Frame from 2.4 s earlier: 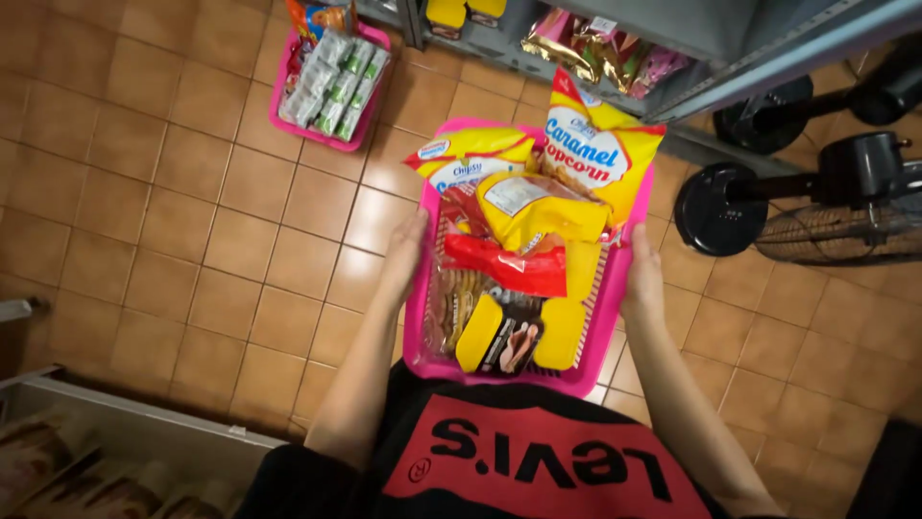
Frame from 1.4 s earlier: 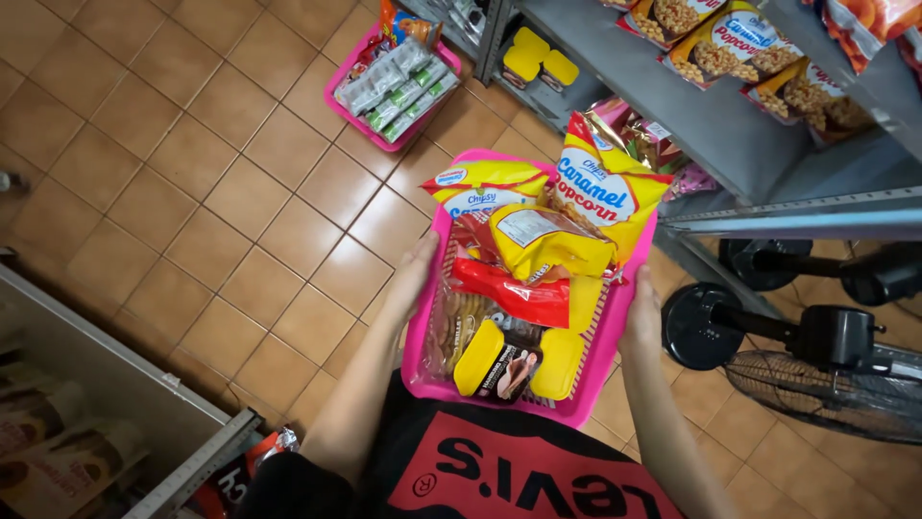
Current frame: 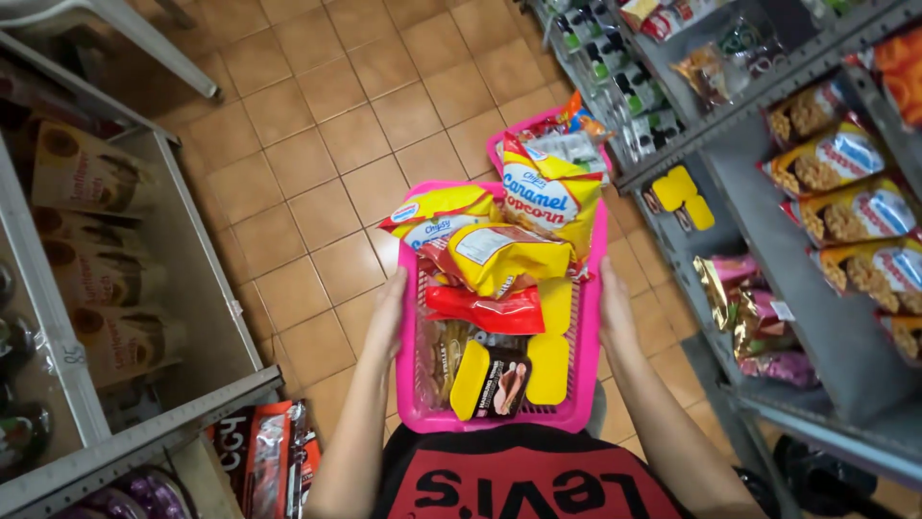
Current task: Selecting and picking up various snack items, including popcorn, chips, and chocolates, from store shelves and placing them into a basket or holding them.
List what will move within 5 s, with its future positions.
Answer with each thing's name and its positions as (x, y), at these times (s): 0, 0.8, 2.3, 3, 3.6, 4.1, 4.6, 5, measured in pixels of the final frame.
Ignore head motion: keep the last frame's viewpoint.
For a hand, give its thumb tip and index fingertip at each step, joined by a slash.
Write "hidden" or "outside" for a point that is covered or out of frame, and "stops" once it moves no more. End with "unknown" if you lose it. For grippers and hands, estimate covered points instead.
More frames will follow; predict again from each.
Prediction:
pink basket of popcorn, snacks and cans: (500, 310) (567, 294) (523, 192) (471, 144) (452, 160) (463, 170) stops
brown Oishi O-Puff bag: (752, 55) (752, 55) (752, 55) (752, 55) (771, 123) (764, 134) (739, 117) (621, 114)
left hand: (403, 269)/(424, 267) (502, 202)/(514, 217) (526, 118)/(530, 108) (442, 63)/(444, 50) (427, 81)/(421, 71) (432, 89)/(425, 75) stops
right hand: (608, 260)/(582, 259) (687, 300)/(657, 284) (599, 246)/(590, 239) (688, 158)/(682, 157) (770, 131)/(755, 122) (752, 151)/(755, 153) (731, 181)/(747, 176) (627, 185)/(601, 158)

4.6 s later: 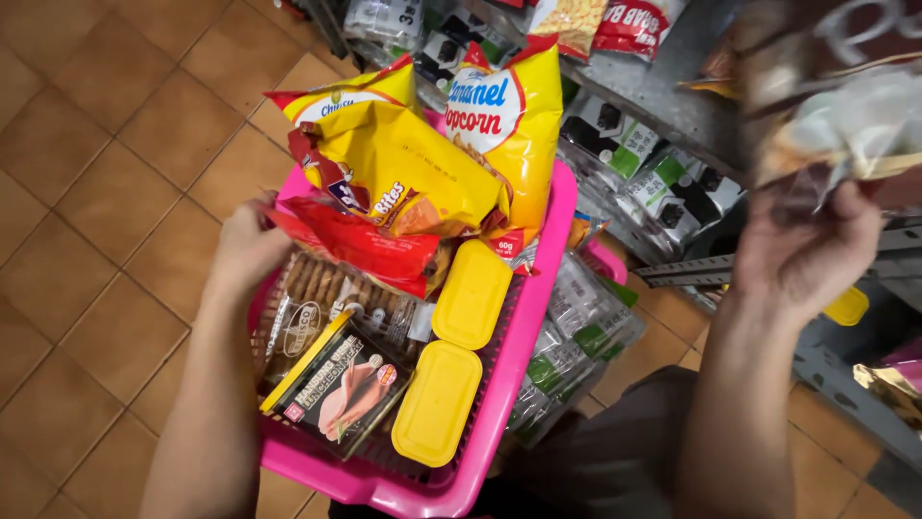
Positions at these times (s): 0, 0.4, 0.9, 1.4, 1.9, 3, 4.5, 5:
pink basket of popcorn, snacks and cans: (411, 310) (406, 312) (383, 305) (378, 302) (371, 309) (411, 280) (443, 258) (429, 251)
brown Oishi O-Puff bag: (836, 94) (639, 195) (535, 117) (506, 110) (495, 85) (644, 61) (738, 31) (714, 37)
left hand: (309, 218)/(296, 207) (303, 219)/(291, 214) (268, 230)/(260, 217) (270, 246)/(268, 236) (250, 260)/(252, 248) (329, 206)/(328, 197) (366, 173)/(345, 165) (350, 174)/(336, 168)
right hand: (836, 193)/(854, 173) (677, 281)/(603, 239) (591, 166)/(599, 146) (532, 137)/(548, 103) (504, 103)/(526, 68) (666, 144)/(680, 134) (753, 84)/(812, 31) (699, 120)/(715, 71)

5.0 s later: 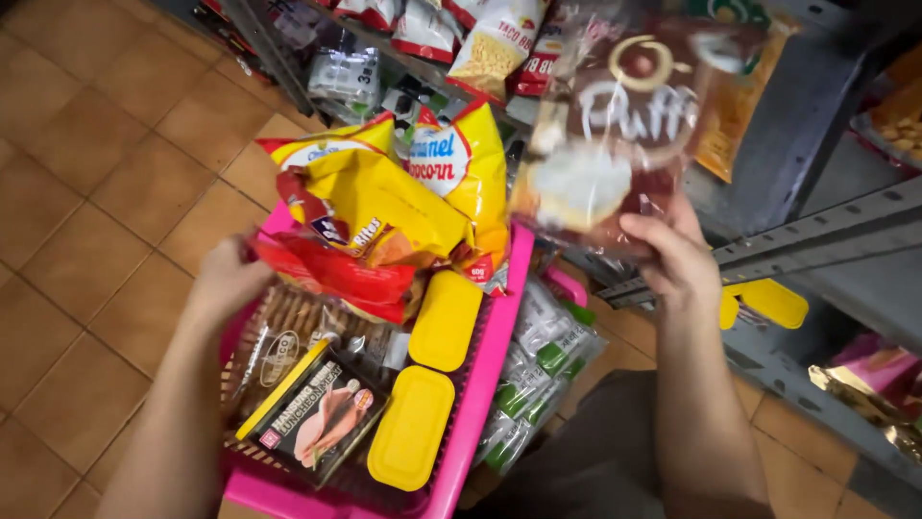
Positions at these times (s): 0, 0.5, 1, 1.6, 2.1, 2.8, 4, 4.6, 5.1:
pink basket of popcorn, snacks and cans: (372, 332) (378, 325) (374, 324) (370, 326) (379, 323) (386, 327) (384, 325) (412, 325) (416, 319)
brown Oishi O-Puff bag: (627, 130) (672, 143) (607, 175) (600, 187) (623, 195) (626, 192) (616, 194) (659, 207) (636, 210)
left hand: (284, 255)/(274, 248) (286, 257)/(274, 256) (286, 259)/(271, 258) (284, 253)/(271, 249) (301, 248)/(282, 240) (306, 245)/(287, 246) (301, 250)/(283, 253) (323, 240)/(305, 237) (326, 230)/(314, 228)
right hand: (625, 207)/(637, 159) (671, 210)/(670, 155) (614, 191)/(625, 168) (604, 197)/(621, 165) (634, 201)/(641, 183) (636, 201)/(644, 182) (623, 199)/(631, 180) (677, 215)/(689, 192) (648, 228)/(667, 197)

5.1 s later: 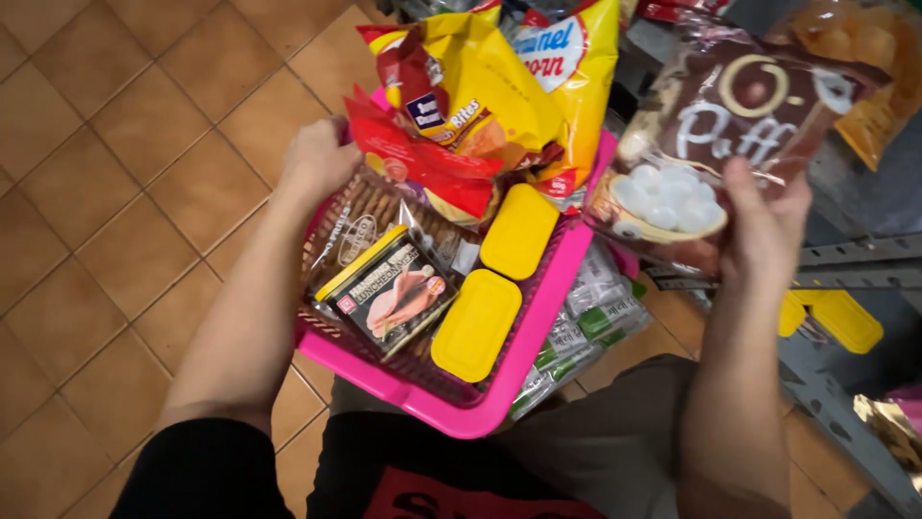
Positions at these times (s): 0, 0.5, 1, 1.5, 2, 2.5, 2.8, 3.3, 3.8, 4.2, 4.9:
pink basket of popcorn, snacks and cans: (449, 245) (446, 244) (435, 246) (428, 251) (426, 251) (427, 315) (375, 284) (348, 230) (331, 189) (339, 169) (174, 85)
brown Oishi O-Puff bag: (720, 144) (589, 183) (737, 125) (584, 180) (589, 162) (591, 214) (557, 153) (444, 168) (423, 201) (423, 221) (436, 149)
left hand: (363, 138)/(349, 136) (354, 107)/(347, 119) (345, 108)/(341, 117) (312, 94)/(327, 142) (495, 220)/(488, 162) (315, 231)/(306, 208) (269, 192)/(264, 201) (282, 177)/(265, 177) (279, 147)/(248, 129) (320, 112)/(310, 109) (377, 36)/(377, 31)
right hand: (732, 164)/(759, 131) (608, 222)/(623, 155) (734, 173)/(750, 156) (603, 197)/(609, 164) (603, 181)/(612, 126) (620, 231)/(604, 179) (600, 189)/(592, 139) (474, 205)/(475, 159) (434, 218)/(438, 189) (430, 227)/(440, 214) (459, 160)/(460, 166)

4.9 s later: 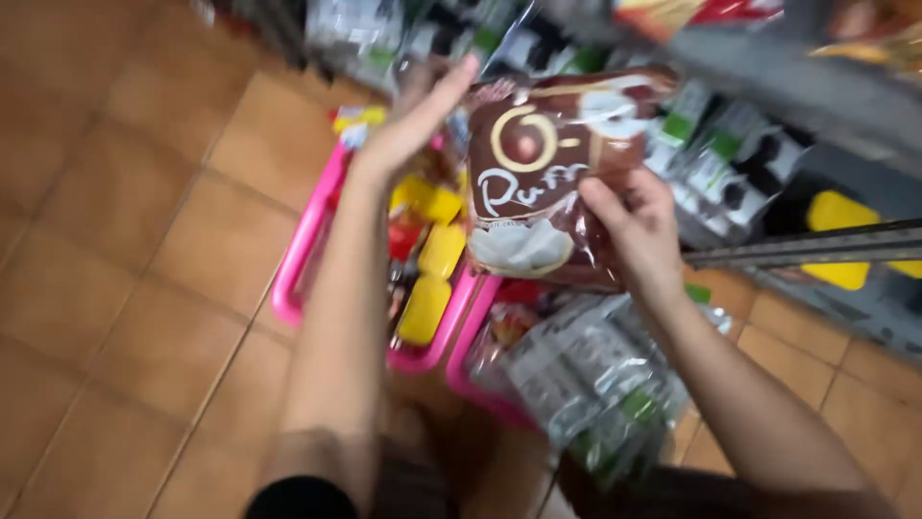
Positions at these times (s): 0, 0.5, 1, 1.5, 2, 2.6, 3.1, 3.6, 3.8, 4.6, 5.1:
brown Oishi O-Puff bag: (555, 180) (651, 130) (630, 153) (610, 168) (646, 155) (633, 112) (645, 154) outside outside outside outside
left hand: (445, 74)/(434, 63) (596, 149)/(597, 94) (598, 115)/(607, 73) (567, 35)/(607, 55) (612, 156)/(626, 76) (604, 105)/(607, 49) (629, 213)/(569, 97) outside/(539, 480) outside outside outside
right hand: (589, 187)/(584, 189) (653, 157)/(688, 92) (731, 104)/(743, 79) (775, 91)/(726, 135) (851, 70)/(789, 103) (724, 116)/(733, 65) (656, 190)/(704, 120) outside outside outside unknown

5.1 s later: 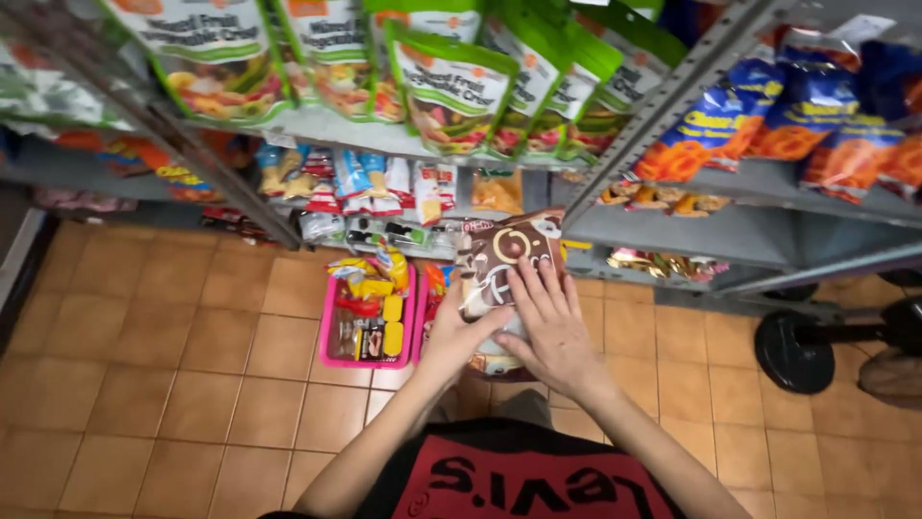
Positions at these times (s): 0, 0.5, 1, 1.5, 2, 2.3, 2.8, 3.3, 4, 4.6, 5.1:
brown Oishi O-Puff bag: (511, 288) (472, 284) (463, 306) (431, 283) (412, 269) (412, 288) hidden hidden (413, 139) (488, 109) (531, 82)
green Mixed Fruit Vegetable Crisp pouch: (451, 94) (451, 94) (451, 94) (451, 94) (493, 12) (493, 68) (476, 184) (470, 187) (489, 135) (590, 105) (625, 111)
left hand: (505, 308)/(490, 270) (474, 297)/(457, 266) (465, 318)/(444, 281) (432, 297)/(405, 266) (413, 293)/(389, 272) (414, 302)/(379, 277) (443, 256)/(442, 220) (465, 227)/(465, 207) (423, 213)/(424, 181) (523, 167)/(526, 143) (532, 142)/(552, 151)
right hand: (500, 338)/(522, 268) (471, 320)/(483, 251) (462, 332)/(466, 271) (504, 192)/(509, 189) (528, 70)/(566, 36) (531, 86)/(545, 72) (546, 170)/(546, 151) (517, 260)/(540, 180) (508, 226)/(508, 213) (649, 170)/(614, 157) (634, 195)/(658, 147)

